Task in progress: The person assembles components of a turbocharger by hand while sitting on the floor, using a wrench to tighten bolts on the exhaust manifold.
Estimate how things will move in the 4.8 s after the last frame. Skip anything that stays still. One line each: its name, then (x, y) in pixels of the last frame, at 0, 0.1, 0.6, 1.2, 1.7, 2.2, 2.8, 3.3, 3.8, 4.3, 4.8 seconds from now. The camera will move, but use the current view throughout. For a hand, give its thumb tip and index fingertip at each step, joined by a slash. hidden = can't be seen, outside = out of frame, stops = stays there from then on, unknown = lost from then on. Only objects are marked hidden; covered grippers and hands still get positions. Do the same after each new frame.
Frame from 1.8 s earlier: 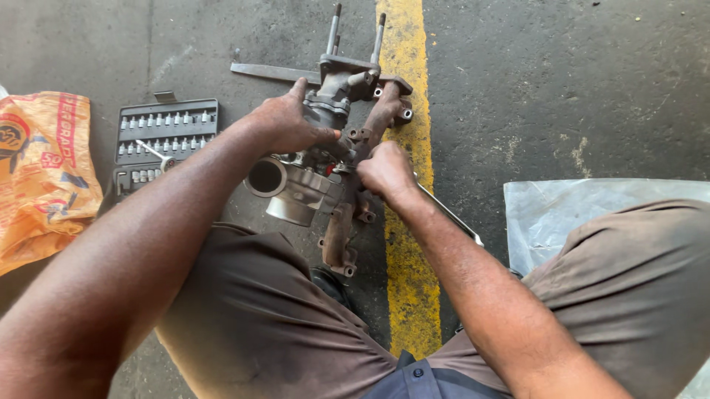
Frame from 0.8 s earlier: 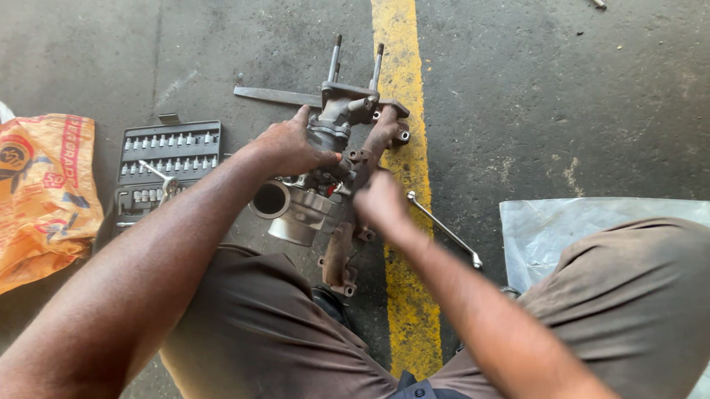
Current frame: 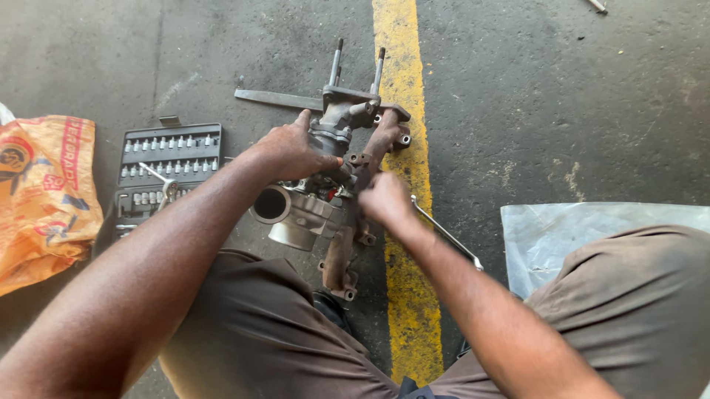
short silver wrench: (355, 195) (347, 206) (353, 201) (348, 216) (346, 207) (355, 197) (346, 201) (341, 202) (350, 188) (351, 204) (348, 203)
left hand: (336, 167)/(298, 112) (336, 166)/(297, 109) (336, 168)/(298, 112) (337, 167)/(297, 108) (337, 166)/(296, 109) (337, 167)/(299, 109) (339, 163)/(311, 114) (338, 160)/(306, 116) (339, 163)/(307, 120) (335, 162)/(314, 122) (337, 160)/(304, 132)
right hand: (360, 201)/(359, 203) (350, 218)/(353, 216) (358, 208)/(361, 207) (354, 231)/(353, 224) (353, 219)/(354, 211) (359, 201)/(361, 200) (354, 213)/(355, 207) (346, 208)/(347, 207) (362, 189)/(362, 191) (352, 217)/(352, 218) (353, 217)/(352, 212)

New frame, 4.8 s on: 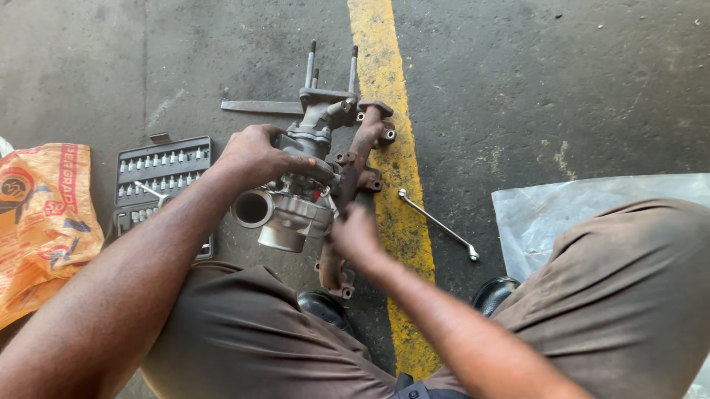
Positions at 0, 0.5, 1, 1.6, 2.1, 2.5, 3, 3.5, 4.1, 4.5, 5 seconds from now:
short silver wrench: (334, 207) (340, 196) (336, 210) (332, 217) (340, 197) (334, 211) (338, 206) (339, 192) (334, 215) (341, 192) (340, 196)
right hand: (339, 220)/(340, 215) (350, 196)/(349, 196) (343, 223)/(342, 217) (329, 231)/(333, 220) (347, 202)/(347, 196) (339, 222)/(339, 219) (343, 219)/(345, 219) (352, 196)/(346, 197) (335, 225)/(329, 231) (354, 189)/(352, 194) (351, 193)/(351, 199)

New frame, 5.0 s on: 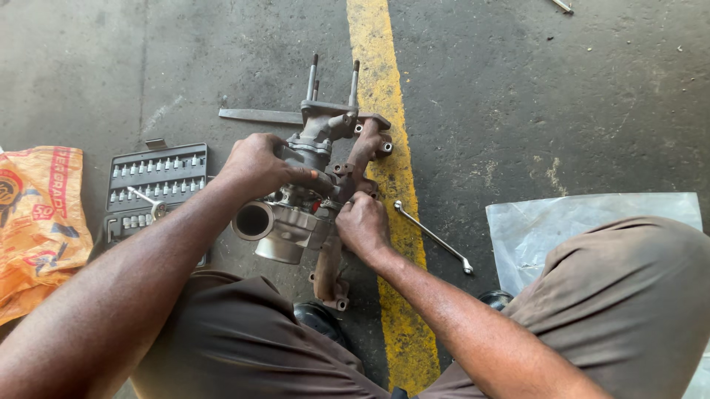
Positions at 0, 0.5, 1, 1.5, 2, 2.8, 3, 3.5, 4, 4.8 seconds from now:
short silver wrench: (337, 208) (349, 193) (365, 183) (342, 164) (327, 159) (338, 165) (332, 167) (344, 167) (327, 163) (322, 168)
left hand: (313, 177)/(281, 150) (310, 176)/(276, 150) (304, 176)/(270, 155) (307, 179)/(271, 156) (304, 181)/(273, 158) (321, 195)/(279, 138) stops
right hand: (348, 205)/(348, 211) (360, 191)/(355, 192) (370, 183)/(371, 168) (340, 155)/(337, 161) (328, 153)/(361, 125) (326, 165)/(319, 170) (342, 152)/(327, 155) (339, 161)/(326, 168) (335, 147)/(336, 139) (336, 163)/(361, 147)

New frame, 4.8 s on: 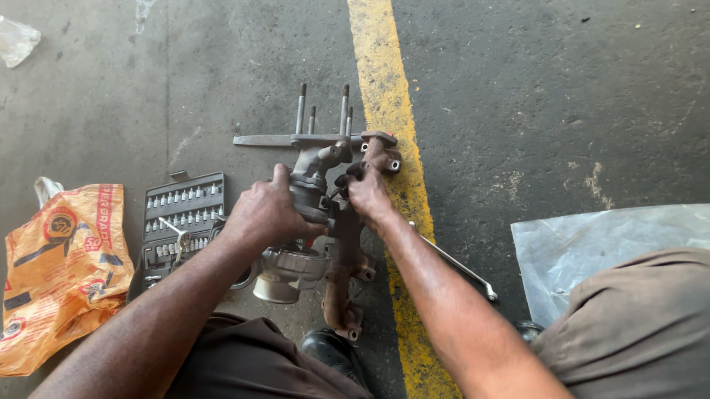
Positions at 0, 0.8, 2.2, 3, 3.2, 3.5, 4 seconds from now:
turbocharger with rusty exhaust manifold: (315, 226) (315, 229) (316, 227) (317, 232) (317, 232) (312, 237) (315, 241)
short silver wrench: (339, 191) (351, 192) (345, 178) (344, 189) (345, 190) (364, 174) (414, 184)
left hand: (322, 236)/(282, 179) (322, 237)/(284, 182) (322, 241)/(279, 173) (326, 244)/(283, 184) (325, 244)/(282, 183) (323, 247)/(285, 185) (292, 204)/(290, 178)
right hand: (353, 184)/(382, 161) (343, 190)/(356, 181) (340, 165)/(334, 168) (350, 161)/(359, 154) (352, 163)/(345, 167) (370, 160)/(373, 147) (401, 186)/(399, 193)

